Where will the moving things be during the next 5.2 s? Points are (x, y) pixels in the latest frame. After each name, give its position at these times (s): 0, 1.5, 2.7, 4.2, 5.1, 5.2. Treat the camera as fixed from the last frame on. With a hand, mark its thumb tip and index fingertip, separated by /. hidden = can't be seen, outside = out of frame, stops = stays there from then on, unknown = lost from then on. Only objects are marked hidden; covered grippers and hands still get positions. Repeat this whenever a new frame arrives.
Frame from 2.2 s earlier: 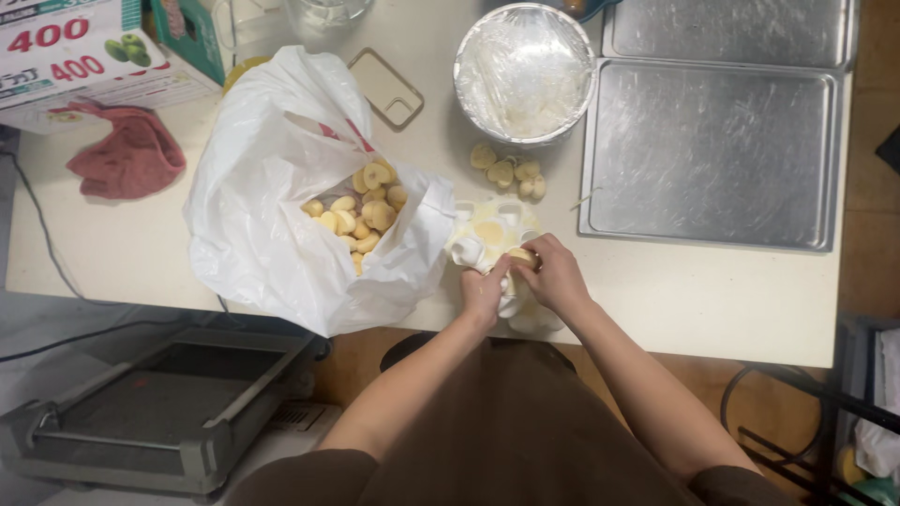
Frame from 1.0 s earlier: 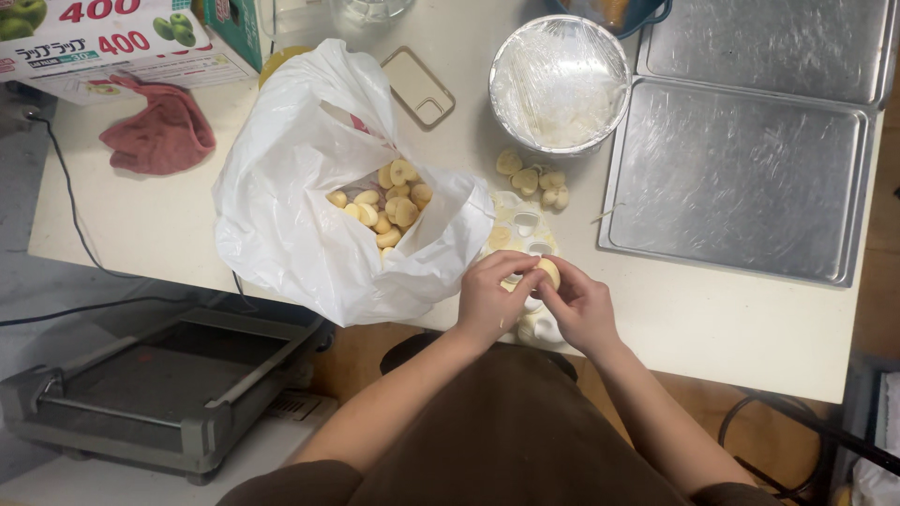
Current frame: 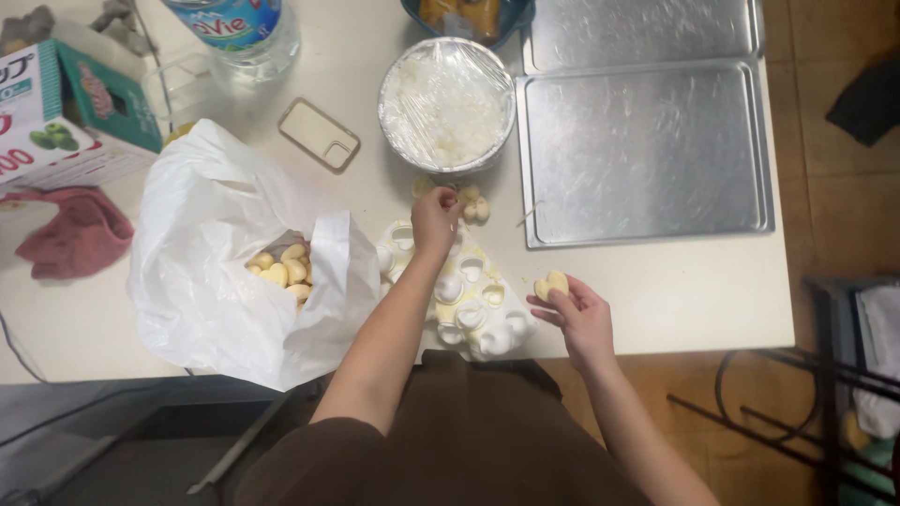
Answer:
white plastic bag of yellow pieces: (250, 260) (250, 260) (250, 260) (250, 260) (267, 257) (277, 252)
white silicone mold with inverted cups: (461, 288) (463, 284) (471, 277) (455, 272) (326, 298) (326, 298)
pale yellow heart-shaped piece: hidden hidden (465, 252) (528, 223) hidden hidden
left hand: (463, 201)/(457, 191) (431, 252)/(424, 248) (437, 221)/(449, 222) (410, 230)/(415, 212) (289, 203)/(270, 171) (304, 216)/(289, 177)
right hand: (554, 290)/(549, 275) (474, 239)/(494, 223) (456, 246)/(451, 233) (545, 213)/(524, 222) (346, 245)/(360, 204) (387, 271)/(422, 220)

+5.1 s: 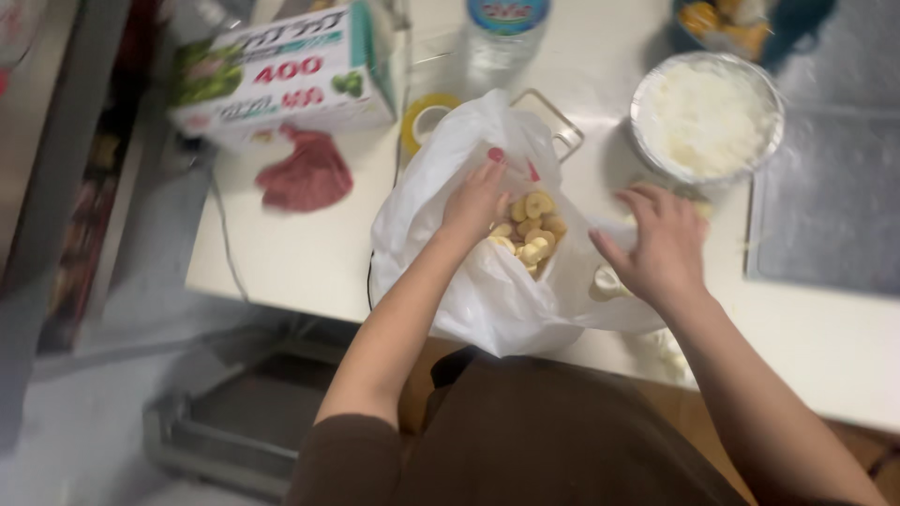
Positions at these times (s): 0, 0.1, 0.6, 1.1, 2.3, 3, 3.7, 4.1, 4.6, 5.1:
white plastic bag of yellow pieces: (495, 239) (498, 238) (467, 269) (411, 359) outside outside (367, 381) (309, 372) (276, 380) outside
left hand: (508, 193)/(502, 160) (496, 210)/(494, 170) (254, 245)/(258, 229) (238, 428)/(115, 397) outside outside outside outside outside outside
right hand: (593, 243)/(619, 206) (605, 278)/(658, 235) (729, 251)/(731, 216) (681, 365)/(650, 259) outside outside (298, 397)/(309, 370) (222, 376)/(230, 346) (200, 439)/(198, 404) outside

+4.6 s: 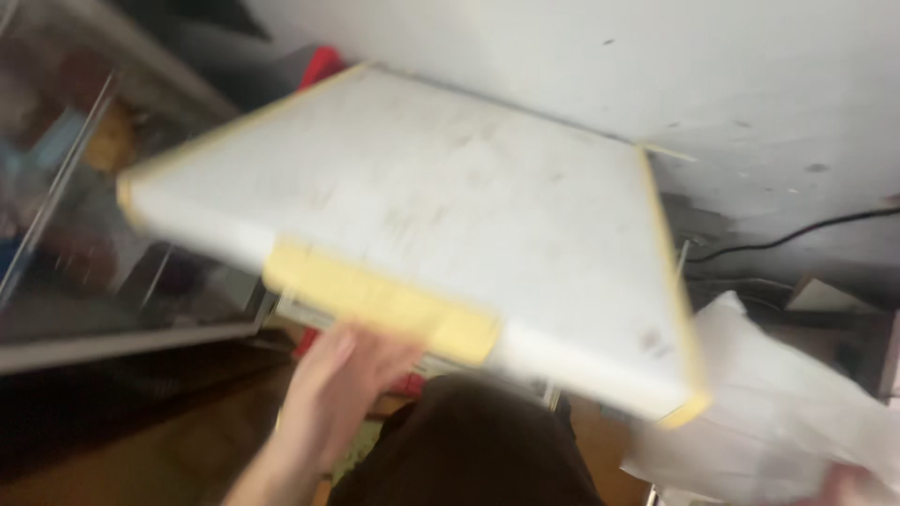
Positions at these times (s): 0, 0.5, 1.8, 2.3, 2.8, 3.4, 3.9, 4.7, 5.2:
white plastic bag of yellow pieces: (773, 415) (593, 290) (482, 246) (491, 239) (491, 239) hidden hidden hidden hidden
filled silicone heart mold: hidden hidden hidden hidden (418, 278) outside outside outside outside
white freezer lid with yellow handle: (429, 225) (592, 90) hidden hidden (544, 60) (544, 60) hidden hidden hidden
left hand: (359, 329)/(397, 309) (550, 20)/outside (364, 308)/(341, 300) stops
right hand: (809, 408)/(832, 392) (606, 299)/(621, 256) (418, 268)/(411, 248) (414, 283)/(404, 281) (425, 286)/(429, 271) outside outside outside outside

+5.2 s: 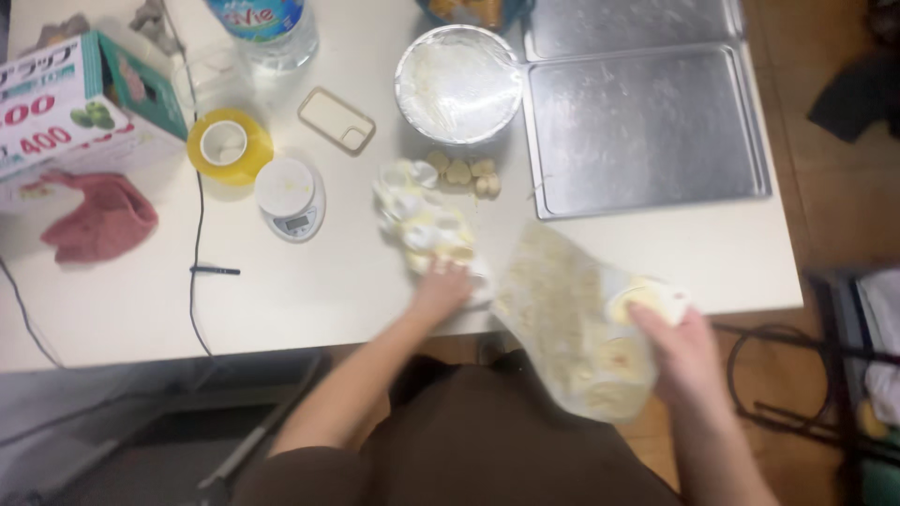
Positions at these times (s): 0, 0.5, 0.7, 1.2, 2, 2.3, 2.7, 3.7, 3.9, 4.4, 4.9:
white silicone mold with inverted cups: (429, 228) (335, 160) stops
filled silicone heart mold: (584, 320) (466, 274) (457, 271) (440, 300) (426, 296) (426, 303) (425, 316) (424, 291) (423, 292) (428, 286) (420, 278)
pale yellow heart-shaped piece: hidden hidden hidden hidden hidden hidden hidden (494, 267) (498, 269) (530, 268) (512, 300)
left hand: (469, 288)/(470, 277) (425, 249)/(415, 228) (495, 268)/(491, 225) (501, 316)/(493, 292) (468, 299)/(463, 297) (466, 306)/(463, 303) (469, 318)/(463, 314) (471, 297)/(475, 267) (482, 284)/(479, 273) (478, 269)/(474, 260) (503, 291)/(509, 291)
right hand: (635, 306)/(628, 281) (522, 249)/(517, 254) (530, 250)/(531, 256) (501, 266)/(504, 290) (474, 266)/(480, 275) (475, 274)/(484, 289) (477, 309)/(491, 320) (481, 281)/(498, 257) (494, 280)/(498, 267) (539, 265)/(525, 260) (504, 307)/(508, 299)

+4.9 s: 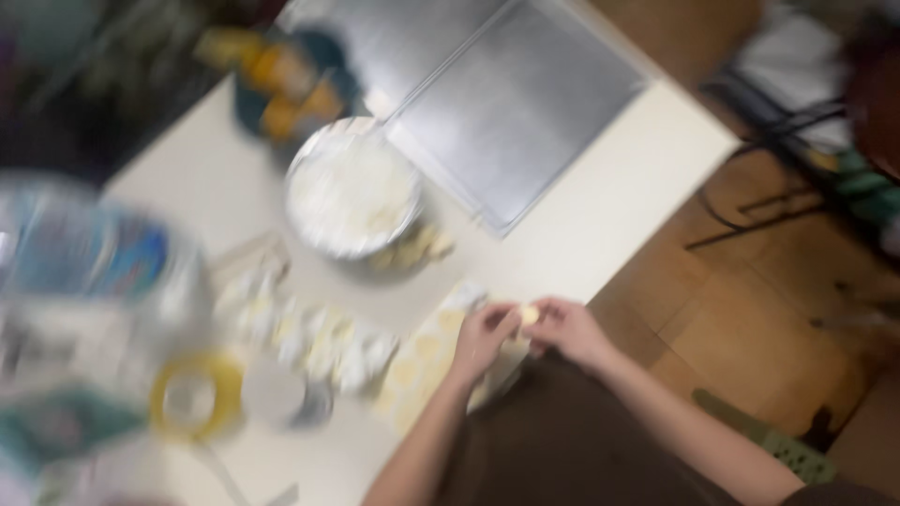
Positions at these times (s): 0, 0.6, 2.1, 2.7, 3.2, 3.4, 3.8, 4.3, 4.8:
pale yellow heart-shaped piece: (527, 315) hidden outside outside outside outside outside outside (652, 380)
white plastic bag with blue and red print: hidden hidden hidden hidden hidden outside outside outside (671, 256)
left hand: (516, 315)/(519, 309) (813, 284)/(816, 296) outside outside outside outside outside outside (675, 346)/(653, 341)
right hand: (527, 327)/(523, 316) (788, 298)/(778, 295) outside unknown

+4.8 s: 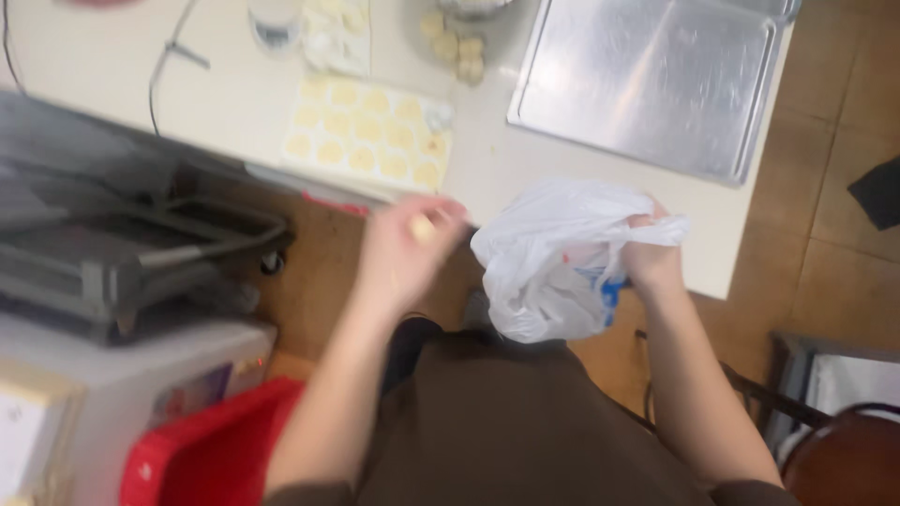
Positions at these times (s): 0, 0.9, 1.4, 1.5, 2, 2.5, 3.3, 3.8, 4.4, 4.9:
pale yellow heart-shaped piece: (422, 226) (515, 180) (531, 152) (529, 153) (488, 153) (442, 125) (422, 103) (420, 94) (415, 97) (408, 104)
white plastic bag with blue and red print: (562, 260) (513, 196) (537, 158) stops
left hand: (463, 227)/(459, 218) (520, 175)/(530, 168) (517, 139)/(533, 143) (516, 140)/(529, 142) (471, 129)/(493, 138) (426, 106)/(448, 112) (406, 84)/(430, 94) (406, 77)/(429, 87) (404, 80)/(425, 89) (397, 84)/(422, 98)
right hand: (630, 219)/(608, 207) (547, 201)/(549, 191) (552, 166)/(544, 158) (543, 163)/(536, 159) (501, 159)/(494, 161) (458, 140)/(453, 139) (451, 102)/(448, 104) (438, 98)/(440, 93) (435, 101)/(436, 94) (460, 97)/(460, 95)

